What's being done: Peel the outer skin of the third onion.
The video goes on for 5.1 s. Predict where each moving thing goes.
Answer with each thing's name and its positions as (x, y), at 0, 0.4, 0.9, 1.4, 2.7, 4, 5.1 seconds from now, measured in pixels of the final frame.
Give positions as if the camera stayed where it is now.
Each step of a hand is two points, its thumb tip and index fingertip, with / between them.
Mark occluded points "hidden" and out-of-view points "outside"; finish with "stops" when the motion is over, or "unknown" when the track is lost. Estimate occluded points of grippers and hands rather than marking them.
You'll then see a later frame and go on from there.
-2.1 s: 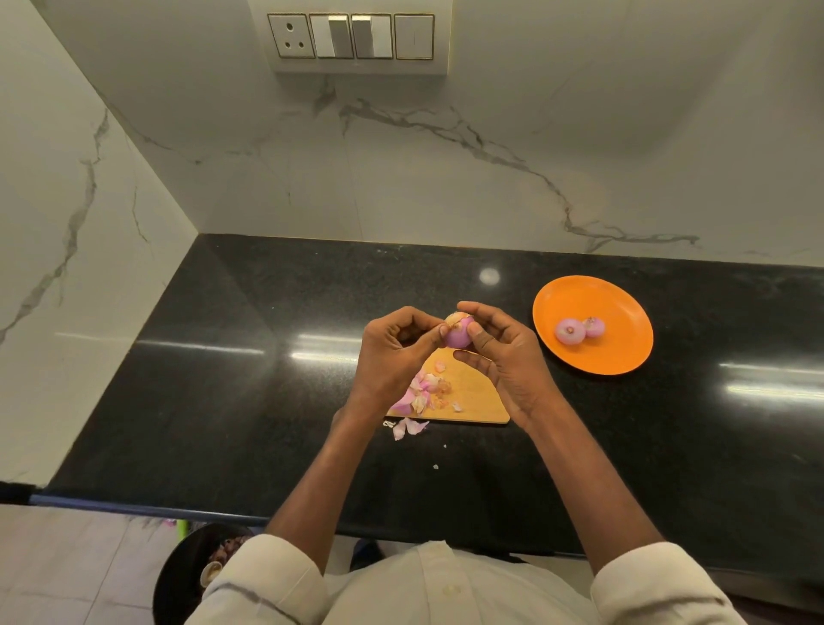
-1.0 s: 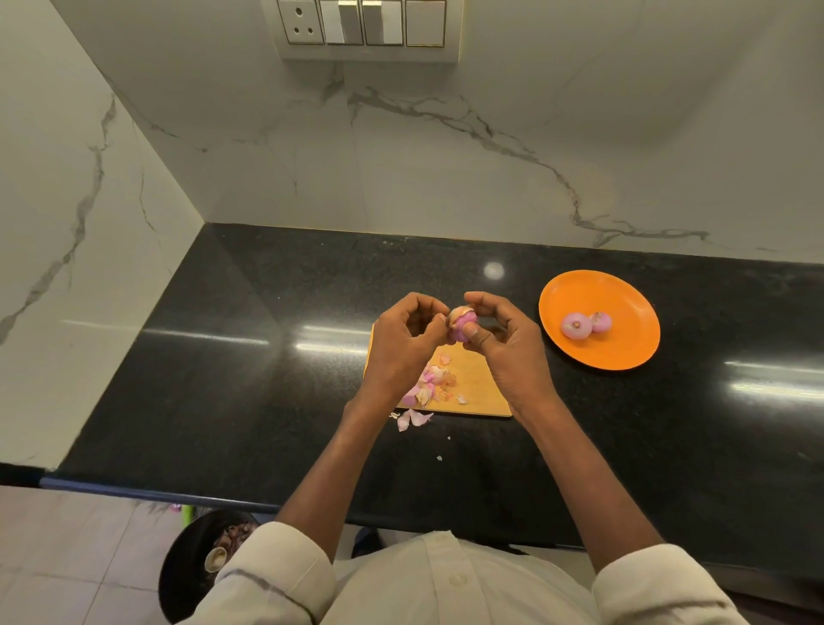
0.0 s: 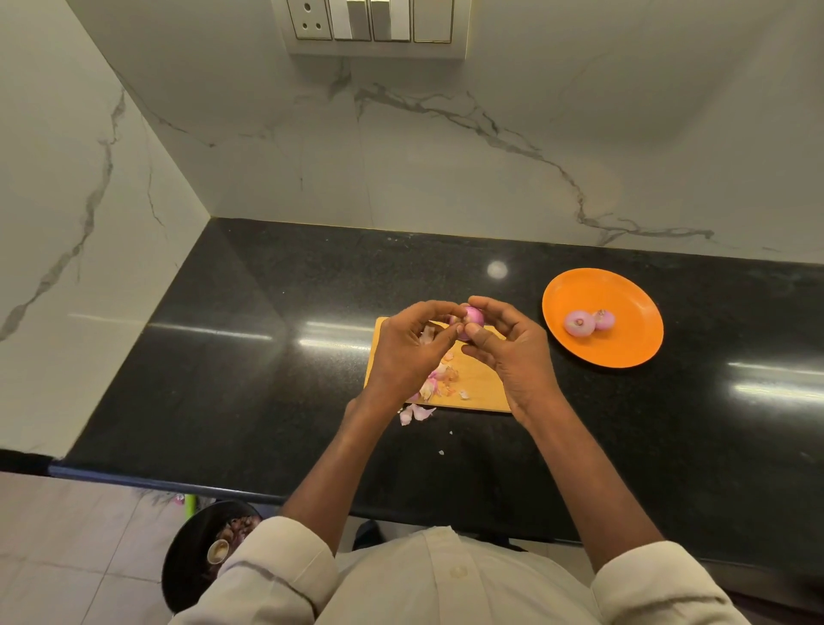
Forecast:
left hand: (459, 328)/(459, 313) (458, 329)/(450, 317) (461, 327)/(452, 324) (460, 317)/(450, 310) (456, 319)/(454, 308) (453, 328)/(453, 313) (445, 314)/(448, 308)
right hand: (465, 329)/(470, 303) (461, 334)/(470, 306) (463, 333)/(473, 308) (474, 325)/(483, 297) (478, 322)/(478, 298) (465, 333)/(467, 307) (476, 316)/(471, 311)

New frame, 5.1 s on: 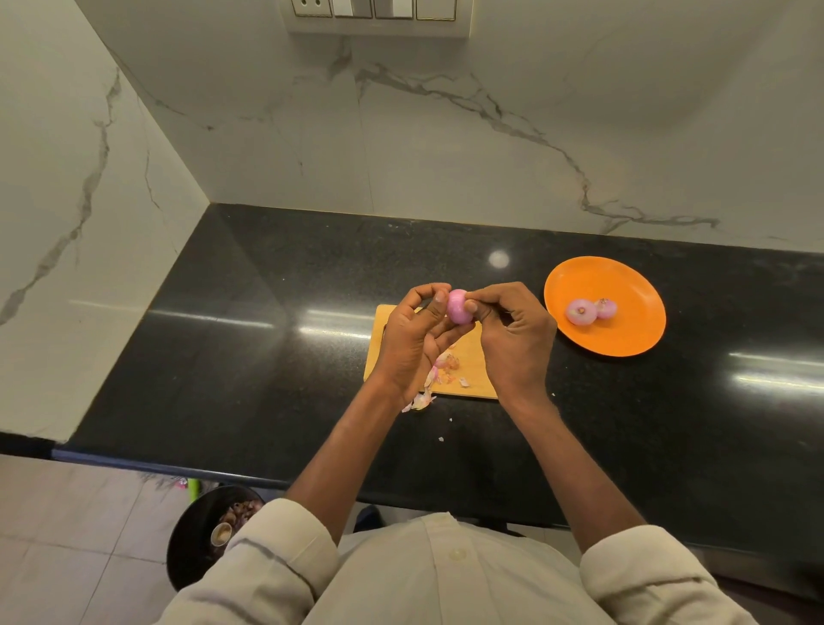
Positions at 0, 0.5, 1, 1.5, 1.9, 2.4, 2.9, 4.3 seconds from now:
small red onion: (460, 307) (452, 302) (457, 309) (466, 304) (461, 302) (458, 303) (464, 304) (473, 284)
left hand: (446, 301)/(449, 295) (440, 298)/(450, 286) (444, 302)/(456, 294) (465, 310)/(459, 294) (452, 308)/(457, 292) (452, 311)/(452, 291) (453, 305)/(454, 290) (455, 288)/(453, 274)
right hand: (478, 303)/(472, 298) (470, 304)/(470, 286) (467, 306)/(471, 288) (467, 326)/(467, 282) (461, 324)/(464, 282) (460, 317)/(461, 281) (460, 315)/(461, 284) (473, 299)/(481, 268)

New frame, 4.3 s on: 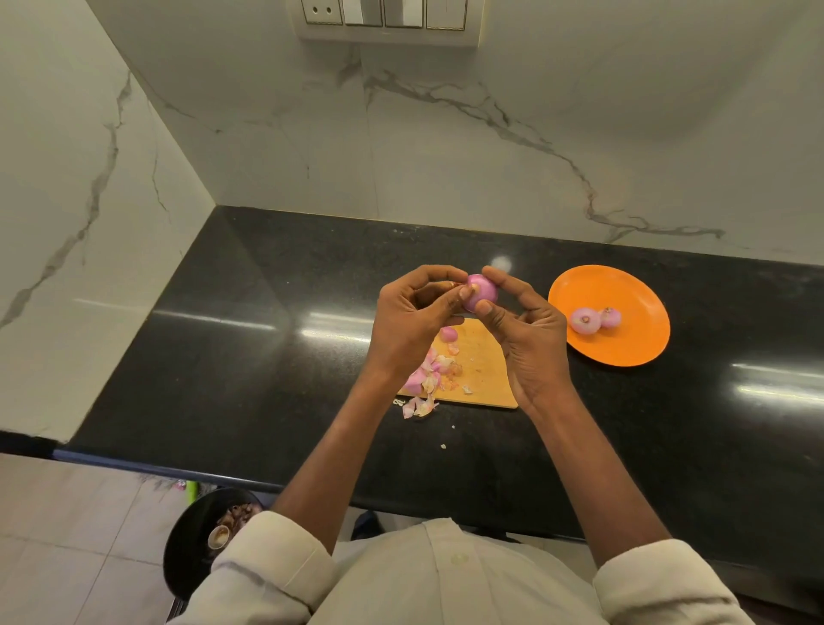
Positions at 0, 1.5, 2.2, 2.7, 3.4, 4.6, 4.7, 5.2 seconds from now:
left hand: (460, 295)/(458, 281) (463, 289)/(455, 286) (459, 291)/(453, 286) (453, 295)/(448, 292) (472, 308)/(463, 308) (462, 304)/(461, 295) (460, 303)/(459, 293) (458, 300)/(454, 299)

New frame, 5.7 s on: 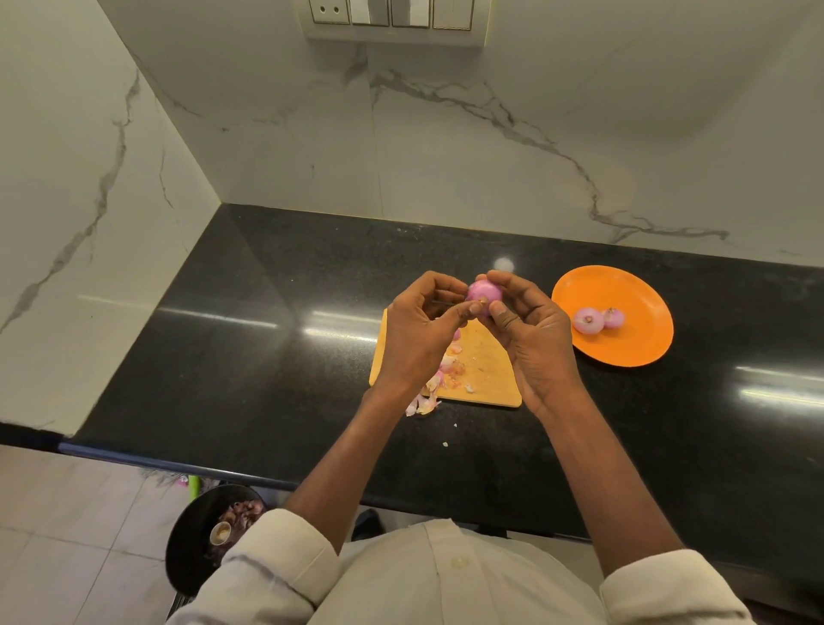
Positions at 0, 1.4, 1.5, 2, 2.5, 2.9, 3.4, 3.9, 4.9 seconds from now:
right hand: (492, 305)/(494, 278) (479, 313)/(483, 285) (477, 314)/(480, 286) (491, 303)/(484, 282) (471, 306)/(480, 277) (488, 295)/(483, 272) (478, 309)/(473, 282) (476, 311)/(473, 283) (501, 303)/(489, 282)

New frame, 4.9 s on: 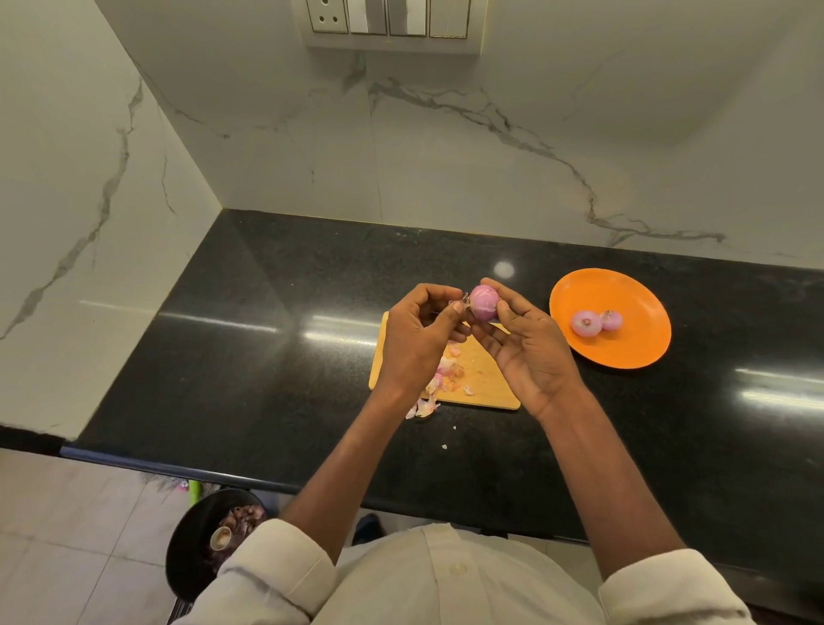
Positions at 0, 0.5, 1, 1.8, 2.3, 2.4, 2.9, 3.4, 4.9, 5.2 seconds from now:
small red onion: (483, 303) (477, 308) (476, 298) (480, 297) (479, 296) (478, 298) (476, 300) (478, 303) (478, 320) (477, 319)
left hand: (456, 305)/(454, 297) (463, 310)/(461, 295) (467, 303)/(456, 307) (465, 300)/(457, 295) (467, 301)/(455, 288) (463, 303)/(456, 293) (466, 303)/(455, 287) (459, 305)/(458, 295) (471, 322)/(467, 308) (477, 321)/(464, 320)
right hand: (498, 305)/(485, 284) (483, 303)/(477, 283) (473, 304)/(478, 279) (480, 299)/(483, 274) (481, 304)/(487, 280) (479, 306)/(486, 282) (492, 302)/(486, 284) (490, 302)/(484, 286) (481, 315)/(478, 298) (474, 316)/(476, 298)

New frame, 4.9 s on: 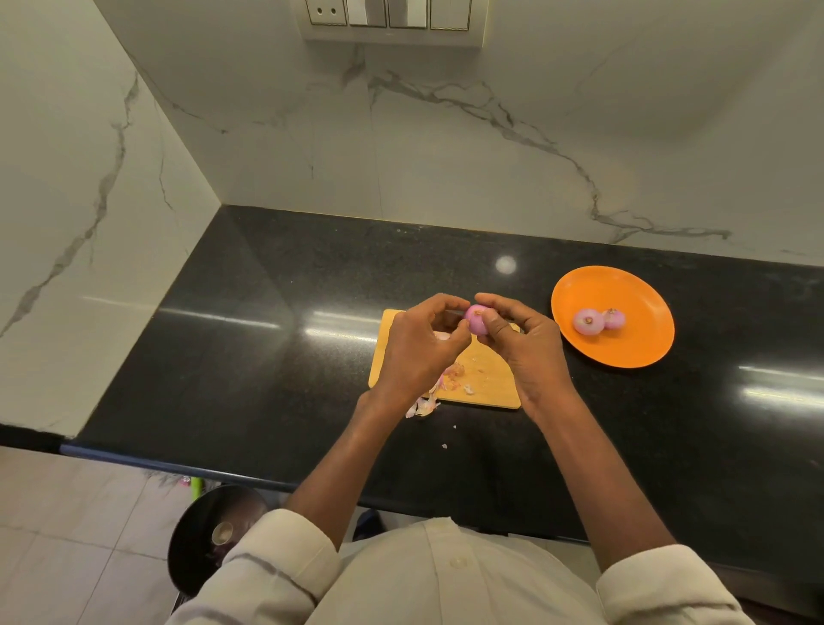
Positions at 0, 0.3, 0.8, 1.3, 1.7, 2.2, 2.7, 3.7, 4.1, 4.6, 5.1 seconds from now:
left hand: (472, 322)/(468, 307) (478, 321)/(465, 319) (479, 324)/(472, 299) (471, 319)/(466, 297) (471, 325)/(464, 308) (475, 323)/(459, 315) (461, 316)/(461, 304) (461, 317)/(461, 303) (453, 314)/(455, 305) (469, 322)/(454, 312) (449, 320)/(446, 315)
right hand: (482, 315)/(479, 298) (475, 316)/(477, 298) (491, 310)/(489, 292) (502, 313)/(496, 294) (488, 318)/(488, 297) (479, 319)/(478, 297) (491, 308)/(476, 297) (485, 311)/(478, 299) (473, 317)/(472, 294) (469, 321)/(472, 294) (465, 326)/(469, 301)

